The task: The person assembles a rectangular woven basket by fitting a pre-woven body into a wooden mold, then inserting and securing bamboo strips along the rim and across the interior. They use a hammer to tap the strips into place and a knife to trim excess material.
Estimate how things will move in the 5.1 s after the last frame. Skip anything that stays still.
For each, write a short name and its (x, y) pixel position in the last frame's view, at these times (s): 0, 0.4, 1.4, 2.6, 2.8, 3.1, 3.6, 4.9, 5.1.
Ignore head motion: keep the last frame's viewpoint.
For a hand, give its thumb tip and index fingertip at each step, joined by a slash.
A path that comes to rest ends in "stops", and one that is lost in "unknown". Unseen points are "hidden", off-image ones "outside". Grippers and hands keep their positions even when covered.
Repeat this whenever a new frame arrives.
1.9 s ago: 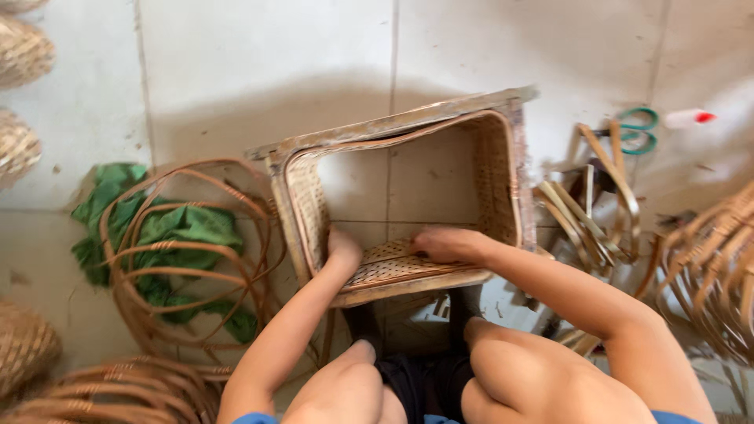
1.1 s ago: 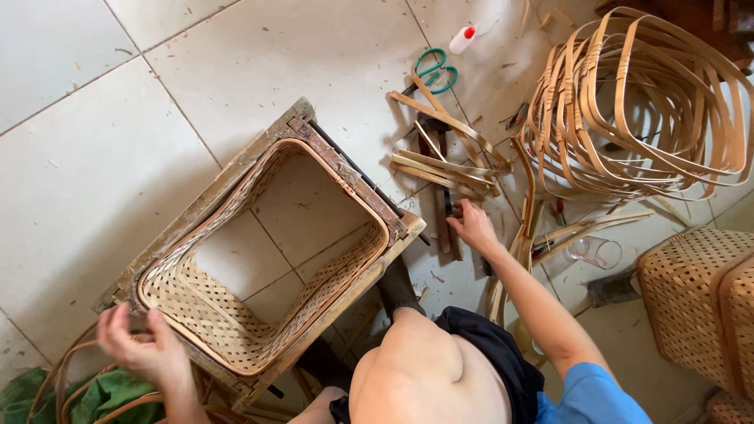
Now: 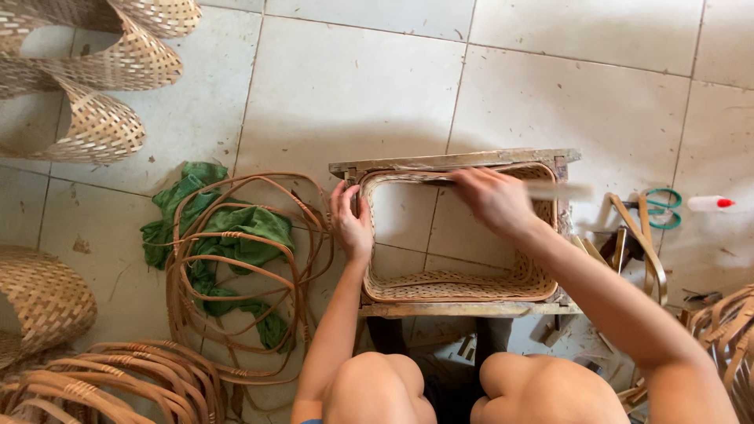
wooden-handled knife: (512, 186) (439, 142) (492, 144) (619, 309) (611, 323) (583, 333) (555, 326) (453, 317) (454, 319)
left hand: (363, 197)/(355, 188) (364, 199)/(360, 191) (366, 200)/(359, 191) (443, 307)/(448, 295) (442, 321)/(445, 309) (432, 303)/(439, 291) (360, 296)/(364, 282) (379, 322)/(386, 297) (379, 320)/(386, 296)
right hand: (464, 186)/(457, 174) (396, 168)/(391, 158) (439, 159)/(447, 158) (549, 293)/(534, 267) (534, 325)/(517, 295) (502, 336)/(485, 302) (478, 335)/(459, 302) (411, 315)/(404, 300) (407, 315)/(399, 299)

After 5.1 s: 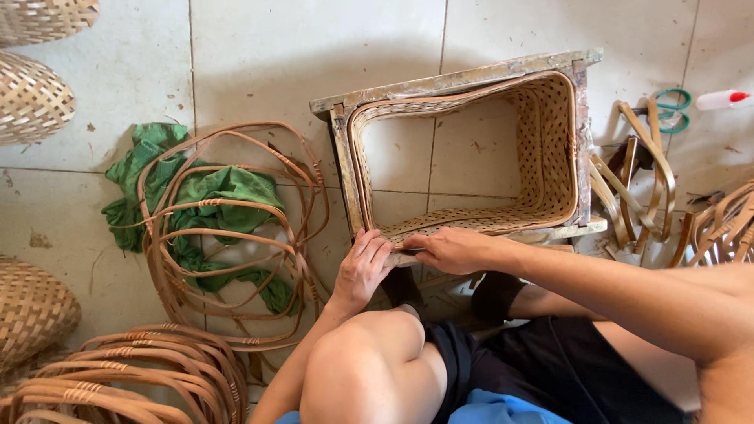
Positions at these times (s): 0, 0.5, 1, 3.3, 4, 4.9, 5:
wooden-handled knife: (469, 257) (478, 284) (571, 262) (561, 283) stops
green-handled scissors: (662, 112) (662, 112) (662, 112) (662, 112) (675, 120) (552, 166) (546, 173)
left hand: (387, 269)/(391, 244) (383, 270)/(391, 244) (445, 248)/(448, 227) (448, 242)/(446, 231) (458, 254)/(453, 243) (528, 210)/(523, 185) (527, 209)/(520, 184)
right hand: (416, 259)/(405, 245) (417, 275)/(407, 240) (485, 256)/(470, 226) (614, 165)/(613, 160) (667, 134)/(685, 128) (525, 182)/(520, 165) (520, 186)/(518, 168)

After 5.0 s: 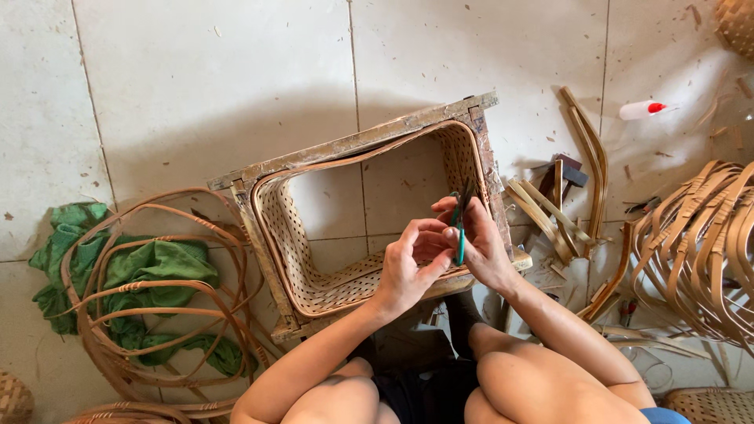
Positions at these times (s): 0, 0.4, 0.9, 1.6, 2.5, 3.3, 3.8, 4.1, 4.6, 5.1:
green-handled scissors: (461, 221) (457, 236) (458, 234) (493, 270) (479, 274) (468, 277) (461, 278) (460, 280) (452, 280) (446, 280)
left hand: (453, 253)/(445, 227) (451, 254)/(443, 238) (450, 253)/(443, 235) (319, 230)/(331, 206) (399, 290)/(403, 280) (396, 284)/(397, 278) (394, 283)/(392, 271) (393, 283)/(392, 270) (394, 282)/(392, 270) (371, 302)/(373, 287)
right hand: (446, 229)/(444, 207) (442, 237)/(443, 210) (444, 236)/(444, 209) (487, 281)/(490, 251) (477, 288)/(477, 264) (465, 290)/(465, 264) (455, 295)/(457, 266) (456, 297)/(458, 266) (448, 296)/(449, 265) (440, 299)/(440, 265)

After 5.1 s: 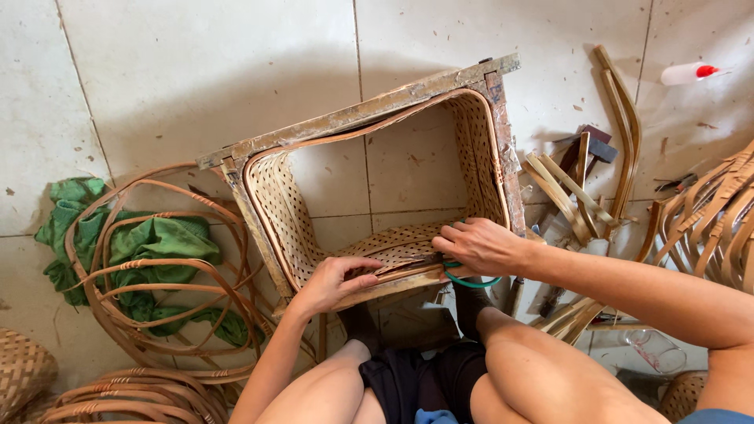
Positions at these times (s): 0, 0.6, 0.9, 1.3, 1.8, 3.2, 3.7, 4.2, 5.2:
green-handled scissors: (454, 260) (449, 259) (438, 256) (437, 257) (423, 260) (407, 263) (400, 266) (397, 267) (386, 267)
left hand: (375, 280)/(378, 265) (377, 272)/(380, 262) (379, 273)/(381, 262) (362, 282)/(363, 267) (356, 282)/(355, 272) (349, 281)/(347, 264) (347, 279)/(345, 265) (331, 264)/(338, 254) (315, 251)/(324, 242)
right hand: (446, 278)/(448, 244) (444, 278)/(448, 244) (437, 276)/(438, 242) (437, 274)/(433, 240) (426, 278)/(423, 241) (406, 283)/(403, 244) (396, 289)/(397, 250) (393, 289)/(390, 251) (382, 296)/(383, 253)

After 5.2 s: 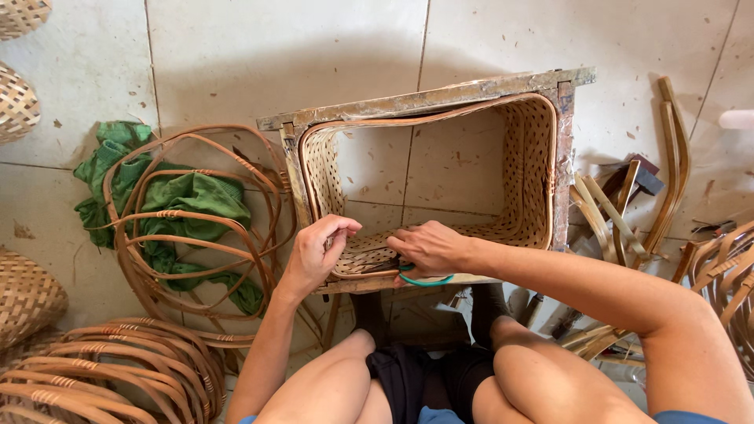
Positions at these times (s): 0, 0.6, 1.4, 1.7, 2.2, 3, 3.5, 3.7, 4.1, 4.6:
green-handled scissors: (408, 261) (406, 261) (669, 170) (617, 239) (624, 255) (633, 259) stops
rectangular bamboo rim hoop: hidden hidden hidden hidden hidden outside outside (749, 197) (475, 169) (466, 159)
left hand: (345, 232)/(355, 225) (349, 224)/(357, 220) (437, 289)/(440, 259) (427, 287)/(437, 260) (448, 280)/(473, 251) (433, 258)/(455, 231) (383, 240)/(392, 227) (390, 248)/(398, 236) (370, 255)/(370, 244) (370, 261)/(363, 250)
right hand: (399, 289)/(407, 247) (398, 290)/(404, 250) (646, 159)/(640, 170) (607, 234)/(628, 233) (616, 250)/(641, 246) outside (738, 301)/outside (601, 261)/(592, 231) (413, 263)/(385, 246) (402, 260)/(370, 252)

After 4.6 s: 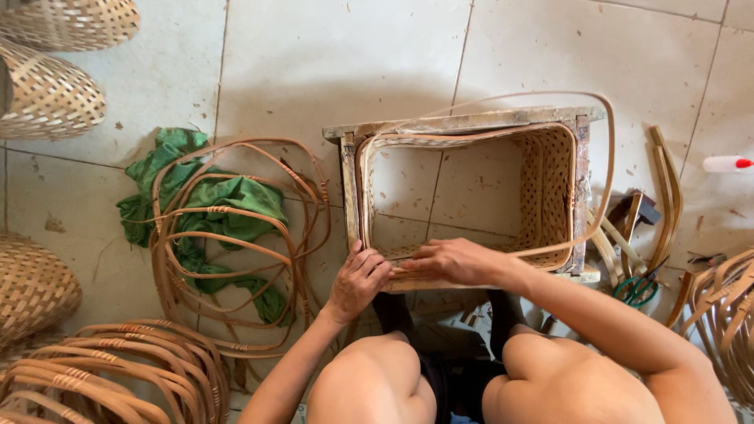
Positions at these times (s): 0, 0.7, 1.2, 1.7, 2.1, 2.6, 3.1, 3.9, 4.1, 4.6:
rectangular bamboo rim hoop: (489, 183) (478, 195) (461, 194) (454, 191) (450, 191) (450, 187) (457, 181) (454, 185) (459, 185) (462, 189)
left hand: (394, 275)/(388, 263) (394, 295)/(387, 272) (394, 290)/(383, 272) (392, 294)/(381, 273) (392, 289)/(380, 268) (394, 279)/(376, 260) (401, 265)/(381, 251) (402, 278)/(385, 261) (401, 282)/(386, 262) (403, 293)/(390, 269)
right hand: (426, 273)/(397, 263) (423, 283)/(402, 274) (580, 137)/(592, 141) (562, 145)/(570, 149) (559, 260)/(545, 219) (543, 273)/(535, 252) (541, 254)/(534, 238) (566, 311)/(555, 288) (479, 276)/(471, 250) (393, 172)/(382, 156)

